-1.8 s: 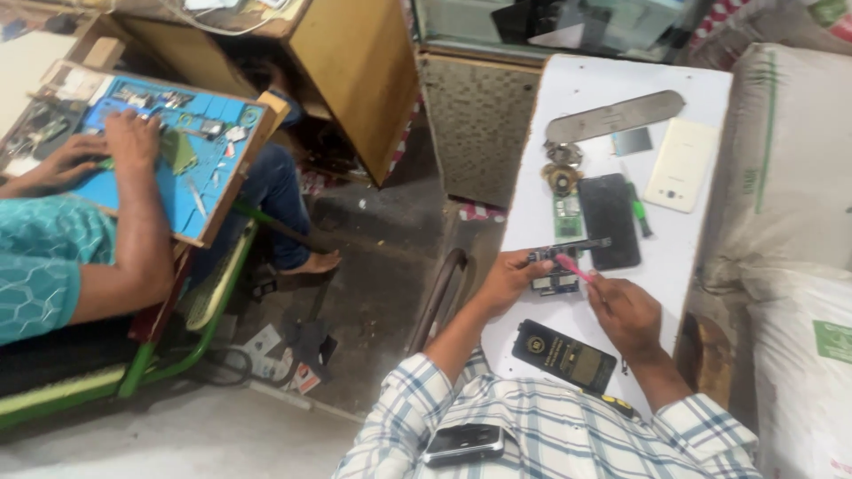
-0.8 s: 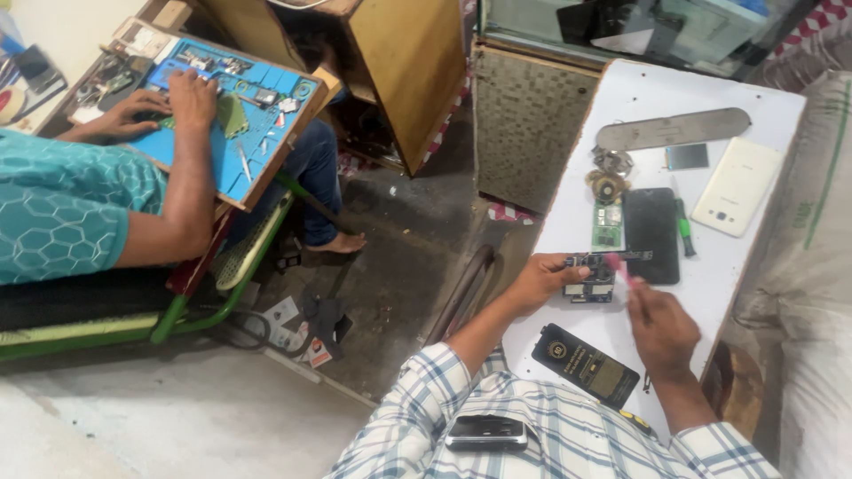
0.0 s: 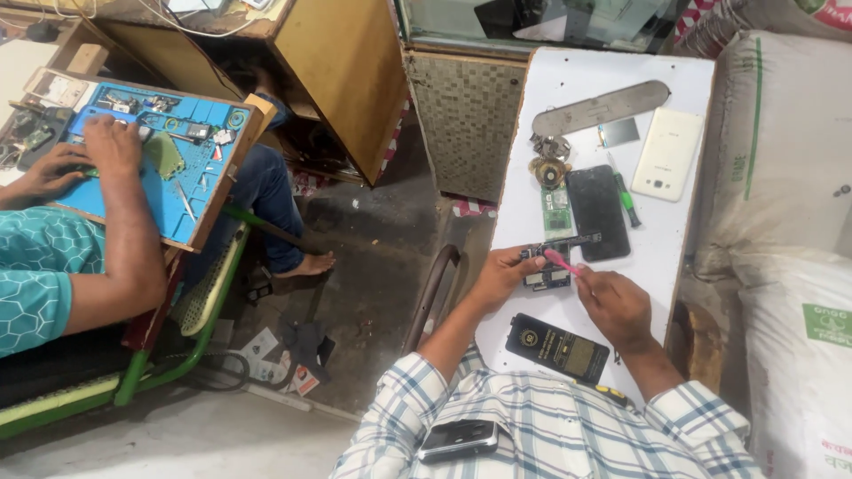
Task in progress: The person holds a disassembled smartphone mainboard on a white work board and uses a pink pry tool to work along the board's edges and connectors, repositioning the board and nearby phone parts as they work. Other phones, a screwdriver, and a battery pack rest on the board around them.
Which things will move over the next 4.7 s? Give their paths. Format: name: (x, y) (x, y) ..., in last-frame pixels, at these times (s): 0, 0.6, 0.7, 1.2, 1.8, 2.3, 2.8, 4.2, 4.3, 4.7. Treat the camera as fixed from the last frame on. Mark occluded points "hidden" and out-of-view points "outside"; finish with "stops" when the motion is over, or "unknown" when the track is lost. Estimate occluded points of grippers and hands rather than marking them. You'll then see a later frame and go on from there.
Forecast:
pink brush-like tool: (564, 265) (576, 259) (581, 256) (583, 253) (573, 261) stops

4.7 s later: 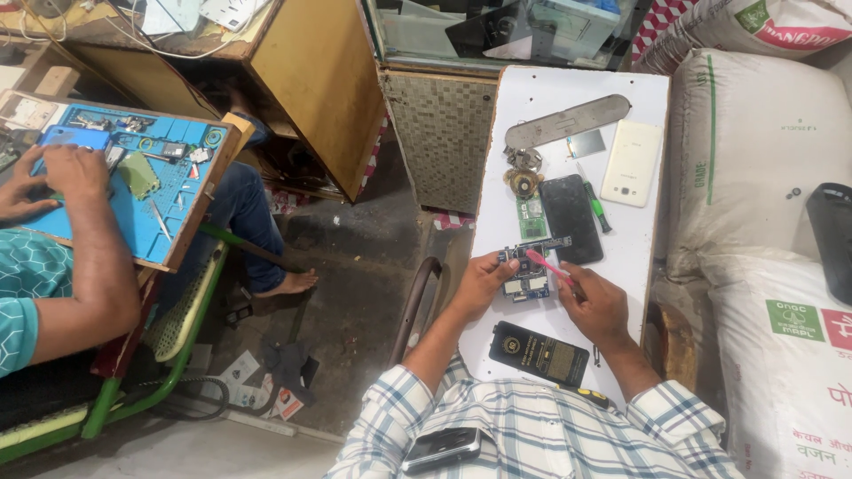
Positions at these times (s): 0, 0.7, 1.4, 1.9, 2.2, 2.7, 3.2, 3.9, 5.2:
pink brush-like tool: (549, 266) (549, 267) (549, 267) (549, 267) (549, 268) (550, 267) (550, 265) (567, 258) (549, 271)

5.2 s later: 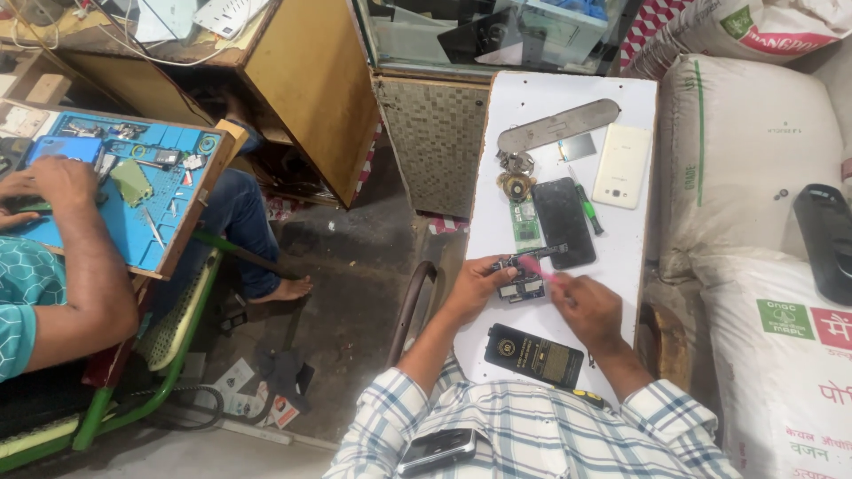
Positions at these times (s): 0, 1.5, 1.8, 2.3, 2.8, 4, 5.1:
pink brush-like tool: (543, 273) (557, 260) (552, 263) (534, 276) (550, 267) (542, 271) (543, 268)

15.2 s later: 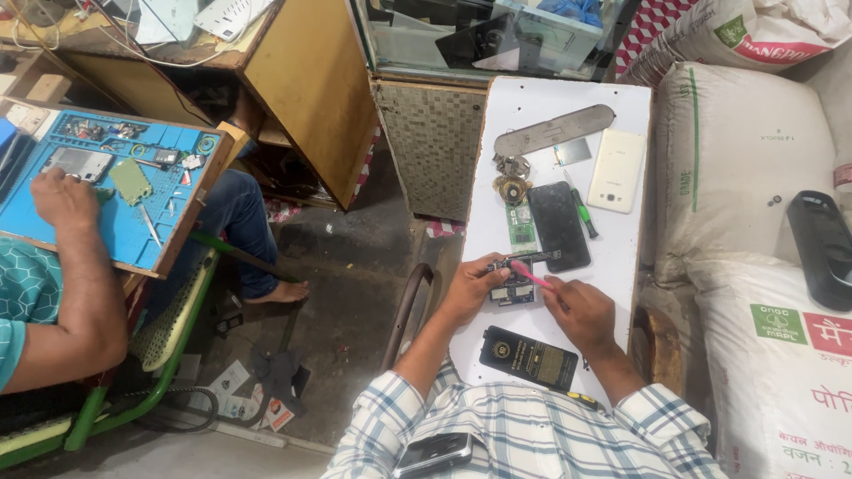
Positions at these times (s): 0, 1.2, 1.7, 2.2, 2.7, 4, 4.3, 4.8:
pink brush-like tool: (531, 277) (543, 269) (532, 277) (536, 271) (528, 276) (544, 266) (548, 263) (535, 271)

